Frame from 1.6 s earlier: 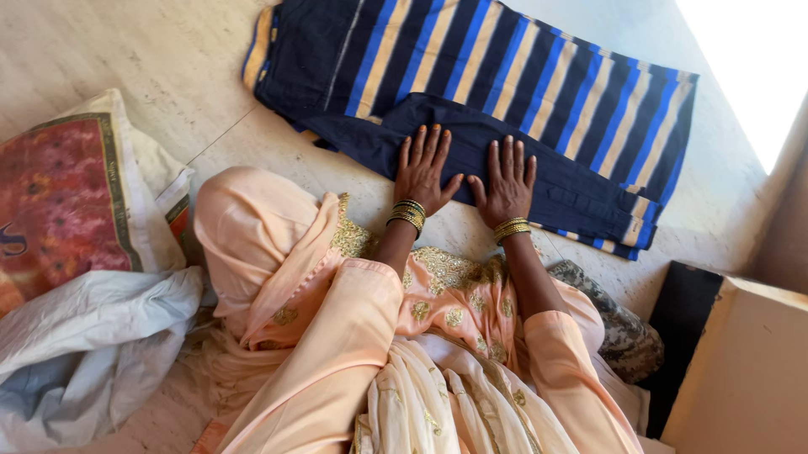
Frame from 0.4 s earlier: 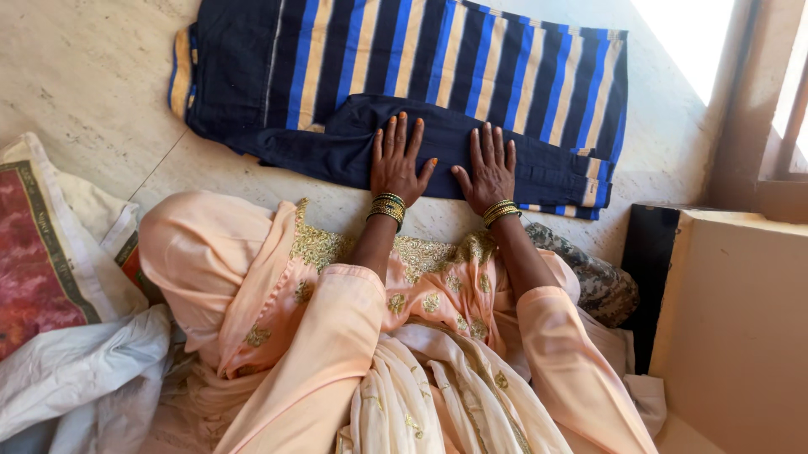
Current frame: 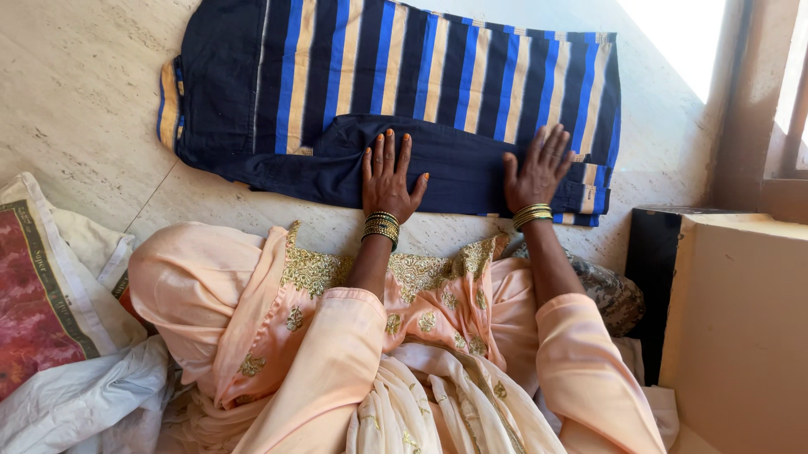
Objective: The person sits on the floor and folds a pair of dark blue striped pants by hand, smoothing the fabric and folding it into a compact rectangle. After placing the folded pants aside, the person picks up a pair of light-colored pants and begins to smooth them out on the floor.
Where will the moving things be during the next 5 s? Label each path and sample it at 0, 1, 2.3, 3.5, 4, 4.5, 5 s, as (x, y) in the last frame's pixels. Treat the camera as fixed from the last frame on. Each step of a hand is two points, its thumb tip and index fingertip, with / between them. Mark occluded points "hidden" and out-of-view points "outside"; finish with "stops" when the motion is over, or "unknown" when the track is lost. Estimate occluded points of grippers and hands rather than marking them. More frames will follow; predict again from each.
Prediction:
navy garment with blue and beige stripes: (398, 107) (386, 105) (397, 109) (395, 119) (398, 123) (403, 129) (413, 116)
left hand: (425, 174)/(405, 133) (418, 171)/(396, 134) (424, 169)/(401, 127) (405, 220)/(386, 175) (407, 213)/(381, 169) (426, 188)/(414, 152) (356, 108)/(316, 83)
right hand: (500, 154)/(537, 126) (500, 184)/(517, 146) (420, 188)/(429, 149) (433, 219)/(436, 202) (441, 202)/(462, 170) (435, 200)/(453, 165) (508, 139)/(542, 116)

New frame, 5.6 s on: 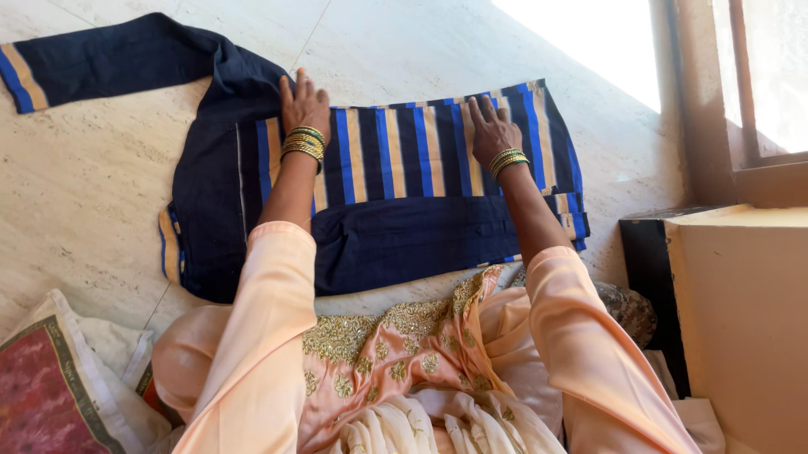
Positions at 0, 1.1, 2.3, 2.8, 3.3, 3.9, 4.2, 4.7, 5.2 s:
navy garment with blue and beige stripes: (372, 189) (366, 219) (380, 210) (382, 208) (373, 212) (369, 209) (364, 213) (384, 212) (381, 214)
left hand: (315, 115)/(324, 83) (342, 206)/(324, 186) (399, 202)/(363, 169) (398, 202)/(364, 168) (398, 198)/(364, 164) (416, 193)/(404, 162) (404, 182)/(393, 160) (325, 167)/(296, 158) (398, 189)/(384, 167)
right hand: (478, 136)/(471, 97) (520, 181)/(527, 161) (527, 155)/(551, 133) (553, 148)/(554, 132) (430, 181)/(426, 156) (451, 174)/(448, 151) (423, 180)/(419, 152) (488, 159)/(485, 139) (443, 181)/(440, 159)

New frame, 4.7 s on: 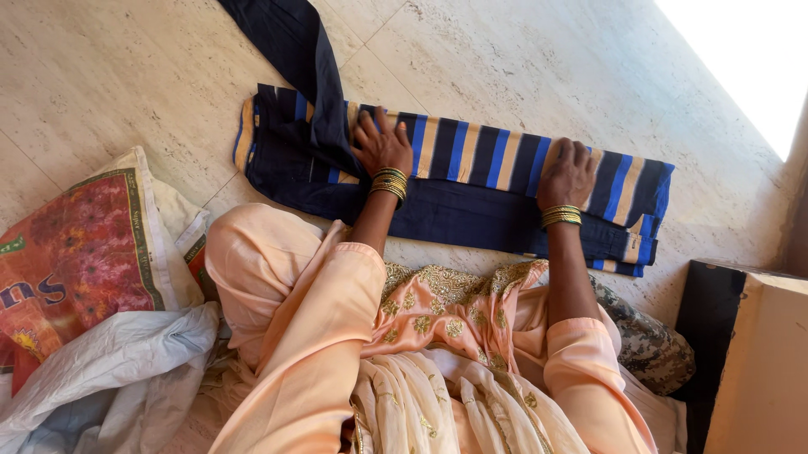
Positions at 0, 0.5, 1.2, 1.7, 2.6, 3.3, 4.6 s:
navy garment with blue and beige stripes: (442, 183) (440, 183) (432, 184) (421, 181) (424, 175) (420, 177) (416, 174)
left hand: (401, 121)/(376, 105) (466, 163)/(458, 138) (379, 123)/(350, 99) (453, 153)/(452, 123) (488, 167)/(486, 133) stops
right hand: (560, 160)/(564, 140) (510, 169)/(515, 146) (532, 167)/(538, 144) (496, 161)/(500, 135) (536, 159)/(542, 133) (552, 161)/(579, 137) (610, 169)/(647, 148)

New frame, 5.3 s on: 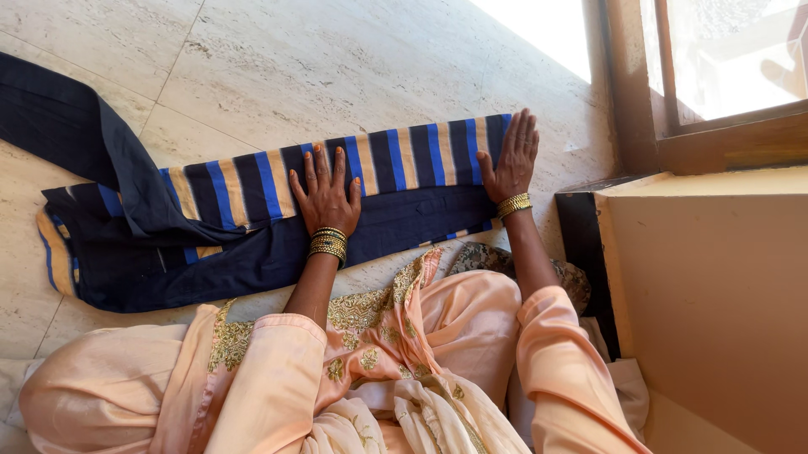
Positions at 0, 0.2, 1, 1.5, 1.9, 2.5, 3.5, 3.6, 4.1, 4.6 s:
navy garment with blue and beige stripes: (288, 212) (285, 214) (289, 214) (285, 211) (295, 206) (321, 198) (334, 199) (337, 198) (327, 202) (324, 196)
left hand: (356, 179)/(339, 147) (355, 177)/(337, 147) (354, 177)/(336, 146) (356, 173)/(337, 142) (358, 170)/(336, 137) (349, 169)/(305, 135) (202, 154)/(142, 165) (181, 157)/(137, 168) (323, 167)/(292, 138) (273, 162)/(234, 142)
right hand: (479, 152)/(516, 115) (472, 149)/(500, 116) (392, 181)/(398, 139) (443, 140)/(468, 110) (364, 173)/(369, 136) (374, 170)/(383, 134) (378, 175)/(387, 141) (378, 175)/(387, 141) (379, 173)/(384, 140) (383, 166)/(389, 132)

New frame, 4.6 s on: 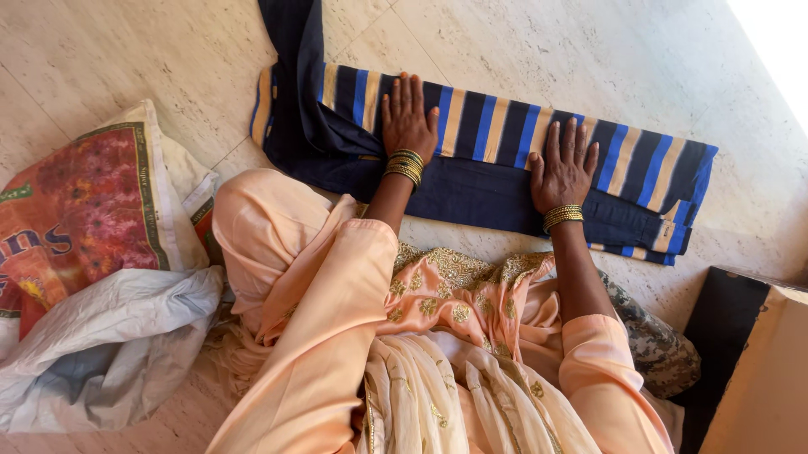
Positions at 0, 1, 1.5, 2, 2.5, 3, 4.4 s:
navy garment with blue and beige stripes: (465, 156) (452, 146) (448, 165) (459, 190) (451, 177) (463, 169) (466, 168)
left hand: (436, 106)/(413, 74) (496, 145)/(486, 106) (480, 172)/(477, 129) (446, 215)/(422, 165) (444, 209)/(420, 151) (483, 197)/(476, 155) (534, 166)/(539, 132)
right hand: (536, 152)/(557, 124) (537, 135)/(570, 108) (536, 168)/(572, 145) (501, 236)/(523, 209) (492, 245)/(510, 224) (505, 215)/(512, 191) (567, 163)/(581, 137)

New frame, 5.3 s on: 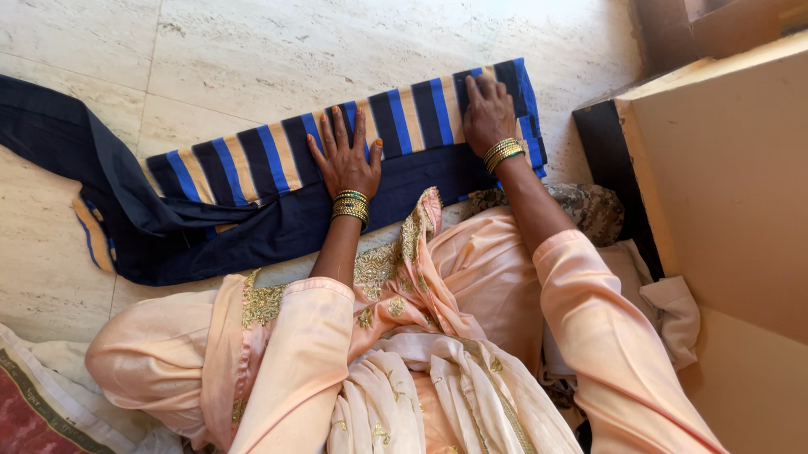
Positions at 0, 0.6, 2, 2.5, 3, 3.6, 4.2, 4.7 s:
navy garment with blue and beige stripes: (318, 179) (320, 179) (306, 180) (303, 180) (305, 179) (300, 178) (297, 183) (333, 165)
left hand: (380, 141)/(359, 110) (380, 140)/(360, 110) (380, 140)/(358, 108) (378, 139)/(357, 108) (377, 139)/(356, 107) (375, 141)/(354, 107) (358, 132)/(355, 110) (287, 135)/(273, 117)
right hand: (476, 109)/(472, 80) (501, 78)/(508, 57) (483, 95)/(482, 70) (491, 79)/(488, 64) (432, 115)/(422, 84) (399, 130)/(386, 98) (372, 130)/(363, 106) (462, 107)/(456, 77)

